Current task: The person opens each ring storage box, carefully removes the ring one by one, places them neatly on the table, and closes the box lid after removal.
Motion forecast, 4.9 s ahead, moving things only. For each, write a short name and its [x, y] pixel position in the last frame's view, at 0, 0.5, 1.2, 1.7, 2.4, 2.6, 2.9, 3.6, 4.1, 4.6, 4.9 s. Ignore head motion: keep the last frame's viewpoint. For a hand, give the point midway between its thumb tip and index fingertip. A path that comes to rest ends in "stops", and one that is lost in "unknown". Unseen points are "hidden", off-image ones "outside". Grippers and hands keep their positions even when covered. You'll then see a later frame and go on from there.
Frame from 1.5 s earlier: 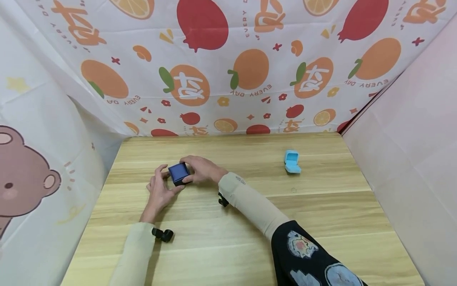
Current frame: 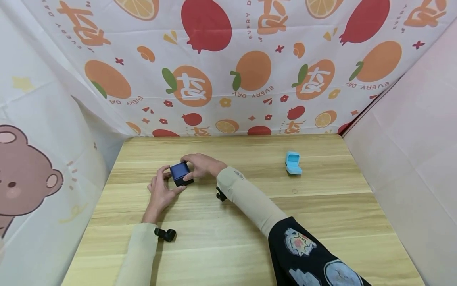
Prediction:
right hand: [169, 172] [169, 172] [168, 170] [168, 169] [167, 168] [167, 168] [167, 167] [167, 165] stops

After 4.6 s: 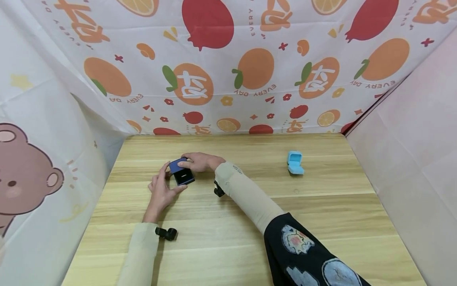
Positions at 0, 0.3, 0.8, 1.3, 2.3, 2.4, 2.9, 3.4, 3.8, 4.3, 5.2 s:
right hand: [166, 162] [165, 161] [165, 160] [165, 157] [173, 152] [173, 151] [172, 149] [167, 149] [167, 153] [169, 163] [171, 173]

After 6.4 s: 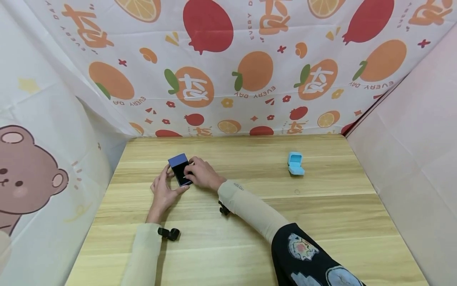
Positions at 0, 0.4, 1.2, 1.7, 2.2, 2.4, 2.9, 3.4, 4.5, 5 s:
small metal ring: [185, 176] [185, 176] [185, 175] [184, 174] [184, 173] [184, 172] [185, 172] [188, 170] [195, 174] [196, 180]
right hand: [173, 177] [173, 176] [171, 174] [170, 172] [172, 172] [173, 172] [174, 170] [177, 169] [183, 174] [185, 180]

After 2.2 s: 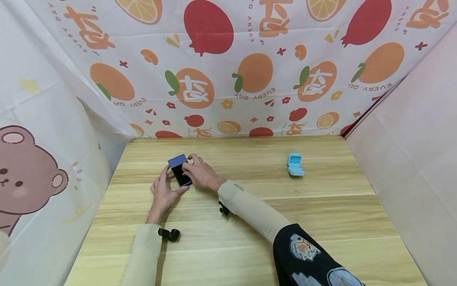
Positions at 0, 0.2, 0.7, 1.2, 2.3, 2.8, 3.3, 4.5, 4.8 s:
small metal ring: [184, 174] [184, 173] [186, 172] [189, 171] [195, 175] [196, 181] [197, 185] stops
right hand: [173, 173] [173, 172] [174, 171] [177, 170] [183, 175] [185, 180] [186, 185] stops

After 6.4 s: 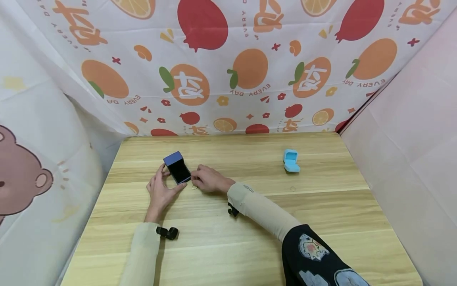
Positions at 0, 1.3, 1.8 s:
left hand: [161, 174] [158, 174] [137, 158]
right hand: [181, 183] [181, 177] [179, 163]

